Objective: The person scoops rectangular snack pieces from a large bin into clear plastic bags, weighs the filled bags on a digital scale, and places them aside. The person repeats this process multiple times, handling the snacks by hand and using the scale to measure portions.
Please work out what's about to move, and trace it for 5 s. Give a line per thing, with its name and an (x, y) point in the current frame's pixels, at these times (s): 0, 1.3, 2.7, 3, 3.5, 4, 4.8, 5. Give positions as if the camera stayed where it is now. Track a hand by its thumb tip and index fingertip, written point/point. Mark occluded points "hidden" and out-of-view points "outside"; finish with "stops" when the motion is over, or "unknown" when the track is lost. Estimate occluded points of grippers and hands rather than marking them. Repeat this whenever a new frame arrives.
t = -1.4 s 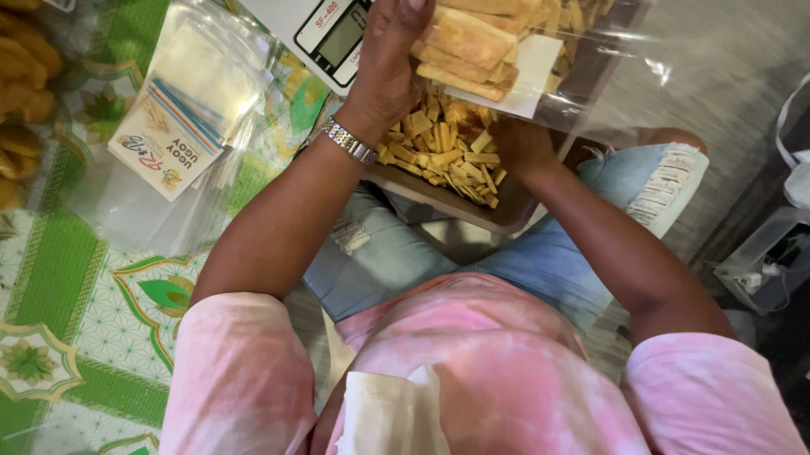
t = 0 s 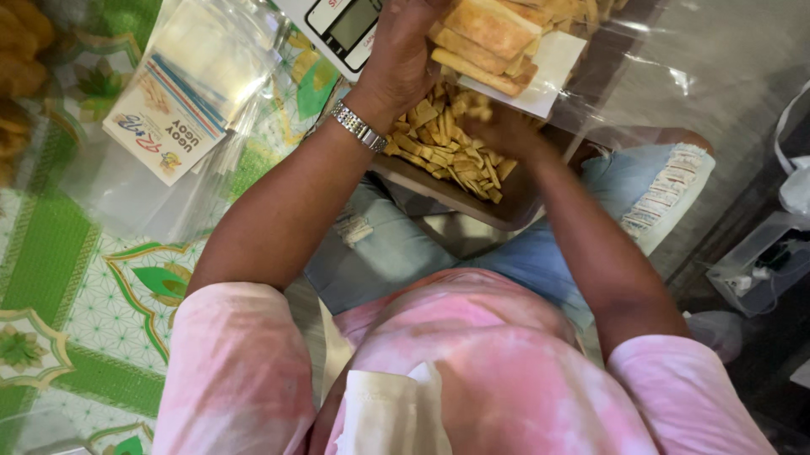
clear plastic bag of snack pieces: (519, 53) (517, 52) (552, 68) (540, 66) (537, 58) (529, 67) (519, 74) (523, 70)
handful of rectangular snack pieces: hidden (488, 142) (603, 59) (584, 53) (550, 58) (537, 61) hidden hidden
left hand: outside outside (509, 50)/outside (504, 52)/outside (492, 24)/outside (483, 29)/outside (494, 62)/outside (501, 64)/outside
right hand: (469, 134)/(468, 114) (499, 170)/(497, 161) (608, 86)/(583, 31) (606, 82)/(582, 50) (571, 113)/(560, 65) (571, 92)/(558, 75) (565, 82)/(560, 45) (570, 74)/(569, 20)

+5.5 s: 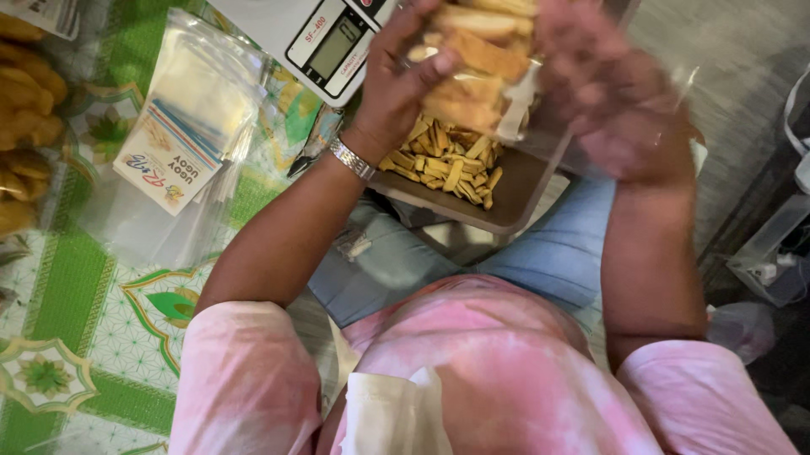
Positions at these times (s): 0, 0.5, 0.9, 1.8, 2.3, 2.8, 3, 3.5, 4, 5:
clear plastic bag of snack pieces: (494, 73) (494, 68) (493, 71) (486, 40) (490, 43) (463, 32) (462, 30) (468, 27) stops
left hand: (450, 59)/outside (401, 24)/(423, 14) (409, 20)/(430, 22) outside outside outside outside outside outside outside
right hand: (624, 86)/(619, 30) (462, 146)/(470, 126) (491, 112)/(498, 105) (759, 19)/(724, 31) (678, 21)/(691, 14) (464, 35)/(469, 22) (452, 45)/(456, 30) (447, 60)/(449, 39) (477, 60)/(479, 32) (675, 36)/(667, 50)

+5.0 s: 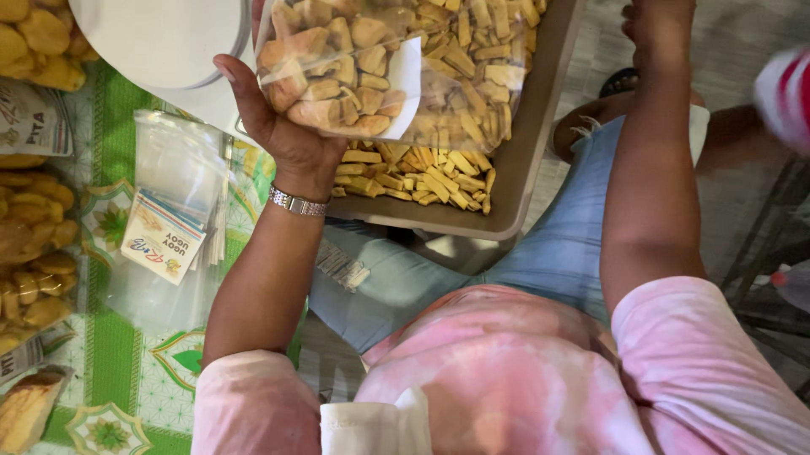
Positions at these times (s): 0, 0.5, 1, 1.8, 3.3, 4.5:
clear plastic bag of snack pieces: (373, 73) (375, 75) (386, 78) (343, 141) (354, 236) (362, 260)
handful of rectangular snack pieces: hidden hidden hidden hidden (432, 218) (410, 246)
left hand: (216, 68)/outside (207, 69)/(264, 5) (232, 73)/(271, 34) (230, 175)/(242, 112) (310, 295)/(271, 223) (345, 306)/(303, 228)
right hand: outside (498, 55)/(503, 43) (489, 94)/(496, 64) (442, 149)/(429, 128) (438, 218)/(421, 186) (413, 266)/(394, 225)

